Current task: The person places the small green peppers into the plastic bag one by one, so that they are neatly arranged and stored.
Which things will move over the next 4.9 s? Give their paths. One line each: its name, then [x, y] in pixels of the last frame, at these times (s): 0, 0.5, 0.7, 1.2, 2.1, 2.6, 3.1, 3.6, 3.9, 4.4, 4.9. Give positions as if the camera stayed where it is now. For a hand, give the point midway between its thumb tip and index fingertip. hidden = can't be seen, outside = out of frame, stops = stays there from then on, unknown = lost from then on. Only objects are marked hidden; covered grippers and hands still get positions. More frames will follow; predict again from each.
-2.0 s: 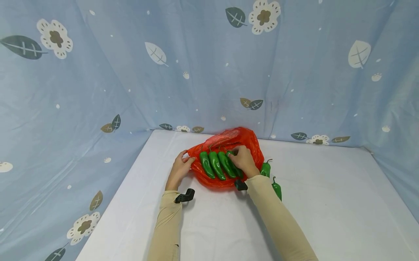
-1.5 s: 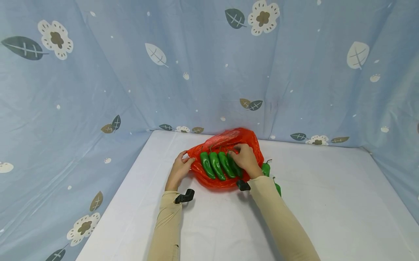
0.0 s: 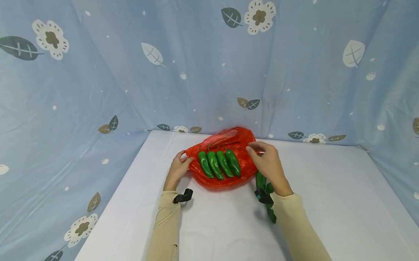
large green pepper: [270, 202] [270, 202] [270, 202] [270, 202] [270, 202] [270, 202] [275, 189] [278, 189] [279, 187] [280, 185] [284, 183]
right hand: [247, 147] [259, 151] [263, 153] [274, 159] [279, 169] [276, 181] [274, 189] [275, 190] [276, 189] [278, 186] [279, 184]

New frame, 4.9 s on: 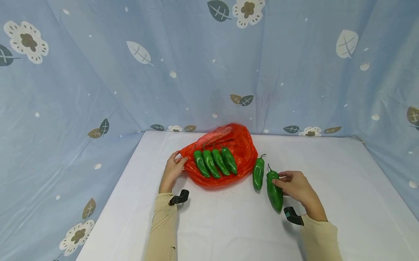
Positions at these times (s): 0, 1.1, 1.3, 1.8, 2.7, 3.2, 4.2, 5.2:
large green pepper: [274, 191] [274, 183] [275, 181] [273, 173] [266, 158] [260, 154] [246, 149] [238, 153]
right hand: [276, 180] [276, 172] [276, 170] [275, 162] [268, 147] [260, 142] [244, 140] [237, 145]

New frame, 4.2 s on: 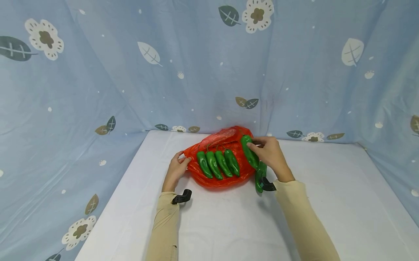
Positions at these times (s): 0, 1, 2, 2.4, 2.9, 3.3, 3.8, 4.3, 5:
large green pepper: [250, 152] [242, 155] [242, 159] [243, 159] [241, 160] [238, 162] stops
right hand: [248, 143] [240, 146] [240, 150] [240, 150] [239, 152] [236, 153] [234, 153] [232, 155] [238, 150]

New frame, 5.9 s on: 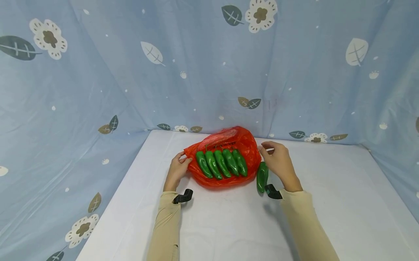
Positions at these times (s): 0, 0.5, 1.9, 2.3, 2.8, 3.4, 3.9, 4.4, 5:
small green pepper: [262, 177] [262, 177] [262, 177] [262, 177] [270, 174] stops
right hand: [261, 147] [269, 151] [275, 161] [272, 164] [268, 170] stops

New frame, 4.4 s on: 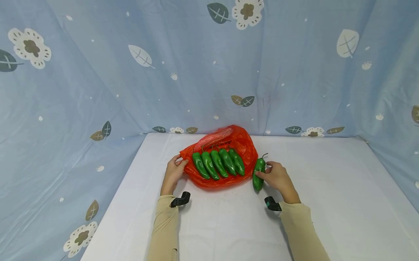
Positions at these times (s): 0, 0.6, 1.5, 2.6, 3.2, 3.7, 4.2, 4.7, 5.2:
small green pepper: [259, 174] [260, 174] [264, 166] [264, 163] [263, 161] [263, 161] [264, 159] [262, 157] [259, 154]
right hand: [262, 170] [263, 170] [267, 163] [267, 160] [267, 159] [266, 159] [267, 157] [265, 153] [262, 151]

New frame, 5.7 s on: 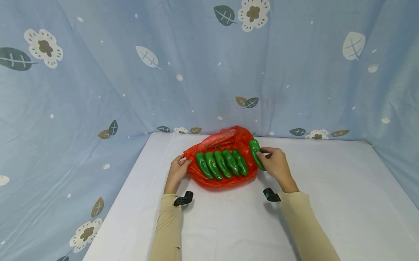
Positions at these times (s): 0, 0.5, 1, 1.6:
small green pepper: [257, 154] [253, 158] [252, 160] [251, 162]
right hand: [258, 152] [254, 155] [254, 159] [253, 161]

